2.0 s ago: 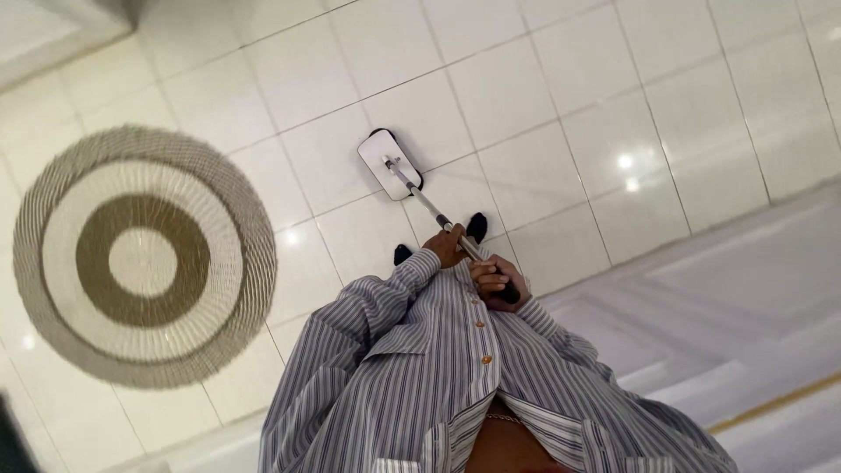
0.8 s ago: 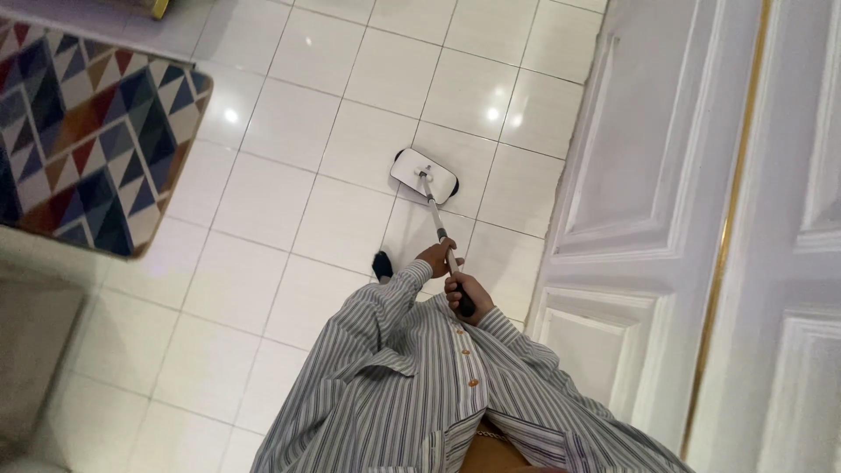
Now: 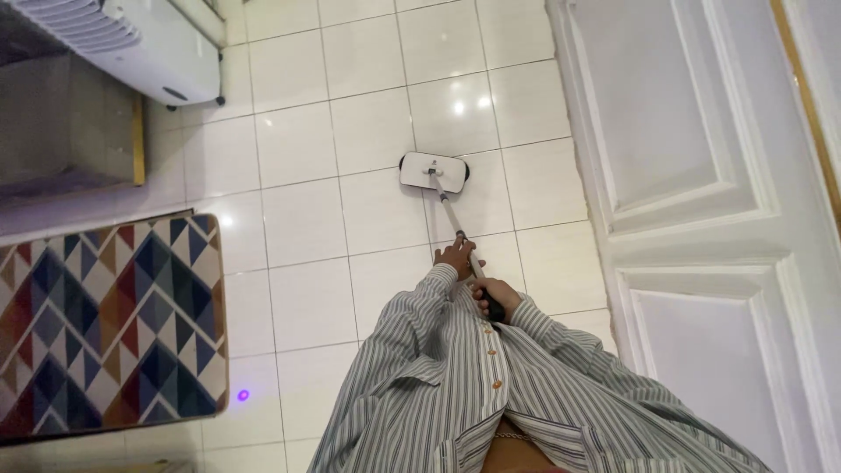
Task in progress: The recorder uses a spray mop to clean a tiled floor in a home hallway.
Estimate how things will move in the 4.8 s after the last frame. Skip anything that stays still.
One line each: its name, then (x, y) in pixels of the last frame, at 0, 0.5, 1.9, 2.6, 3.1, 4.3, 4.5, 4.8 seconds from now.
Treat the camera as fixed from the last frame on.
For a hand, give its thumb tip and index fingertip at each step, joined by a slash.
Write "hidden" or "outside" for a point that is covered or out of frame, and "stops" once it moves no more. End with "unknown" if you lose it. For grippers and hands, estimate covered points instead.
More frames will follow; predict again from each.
white flat mop with metal handle: (447, 206) (434, 149) outside outside outside outside outside (347, 62)
left hand: (484, 263)/(474, 246) (473, 201)/(463, 190) (429, 47)/(431, 31) outside outside outside outside (347, 7)/(341, 20)
right hand: (473, 285)/(479, 289) (464, 215)/(468, 218) (423, 29)/(427, 31) outside outside outside outside outside

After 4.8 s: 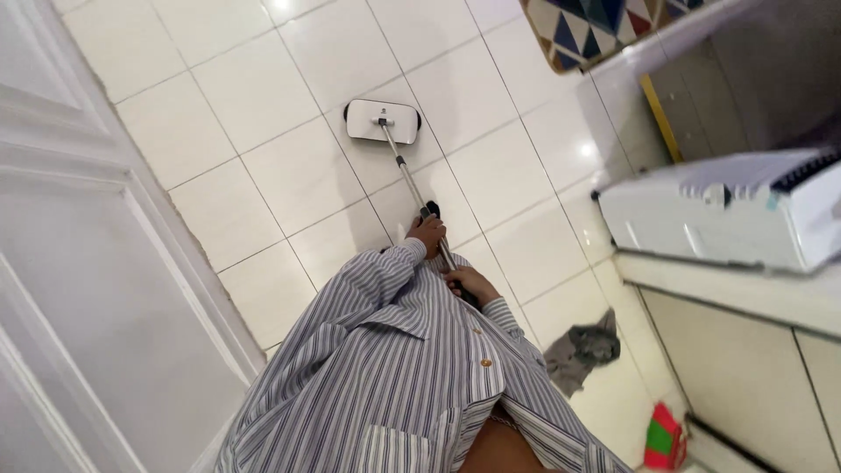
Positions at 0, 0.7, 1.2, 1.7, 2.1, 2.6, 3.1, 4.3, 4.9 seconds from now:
white flat mop with metal handle: (407, 175) (384, 77) outside outside outside outside outside outside outside
left hand: (439, 249)/(442, 235) (422, 154)/(425, 137) (386, 75)/(388, 62) (343, 9)/outside outside outside outside outside outside
right hand: (447, 274)/(441, 273) (433, 167)/(431, 170) (389, 71)/(391, 79) (346, 4)/(347, 6) outside outside outside outside outside

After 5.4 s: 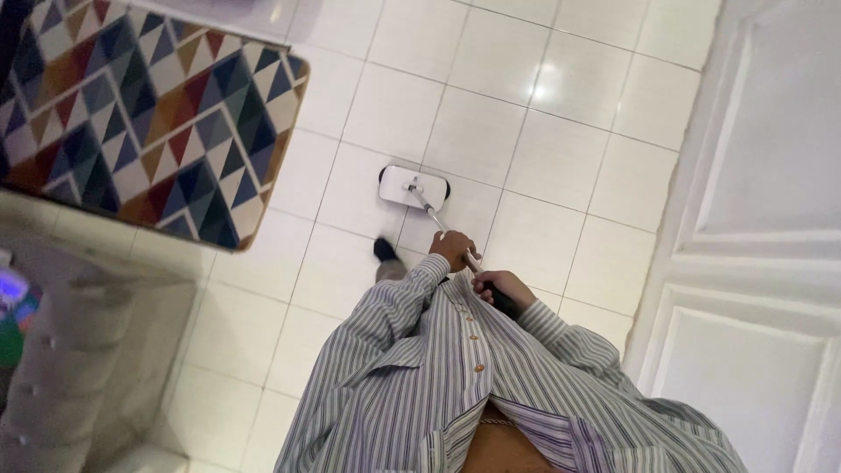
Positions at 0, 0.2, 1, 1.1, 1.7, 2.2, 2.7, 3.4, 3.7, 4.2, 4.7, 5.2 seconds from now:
white flat mop with metal handle: (436, 218) (445, 175) (447, 62) (453, 48) outside outside outside outside outside outside outside (375, 92)
left hand: (474, 264)/(469, 256) (474, 229)/(471, 212) (414, 158)/(411, 144) (411, 147)/(407, 134) (379, 87)/(363, 94) (405, 14)/(398, 26) outside outside outside outside outside (400, 36)/(382, 44)
right hand: (478, 276)/(477, 281) (464, 242)/(462, 249) (440, 139)/(436, 148) (443, 123)/(440, 131) (468, 45)/(466, 52) outside outside outside outside outside outside outside

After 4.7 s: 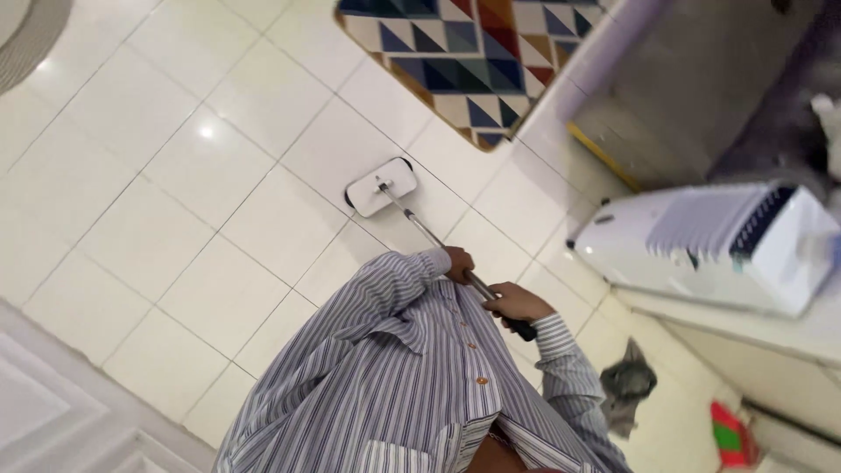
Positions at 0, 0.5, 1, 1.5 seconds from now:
white flat mop with metal handle: (423, 227) (346, 163) (310, 98) (253, 47)
left hand: (471, 287)/(460, 276) (402, 215)/(404, 195) (335, 175)/(322, 168) (296, 207)/(302, 212)
right hand: (485, 305)/(486, 304) (419, 227)/(418, 225) (391, 151)/(396, 152) (331, 93)/(339, 97)

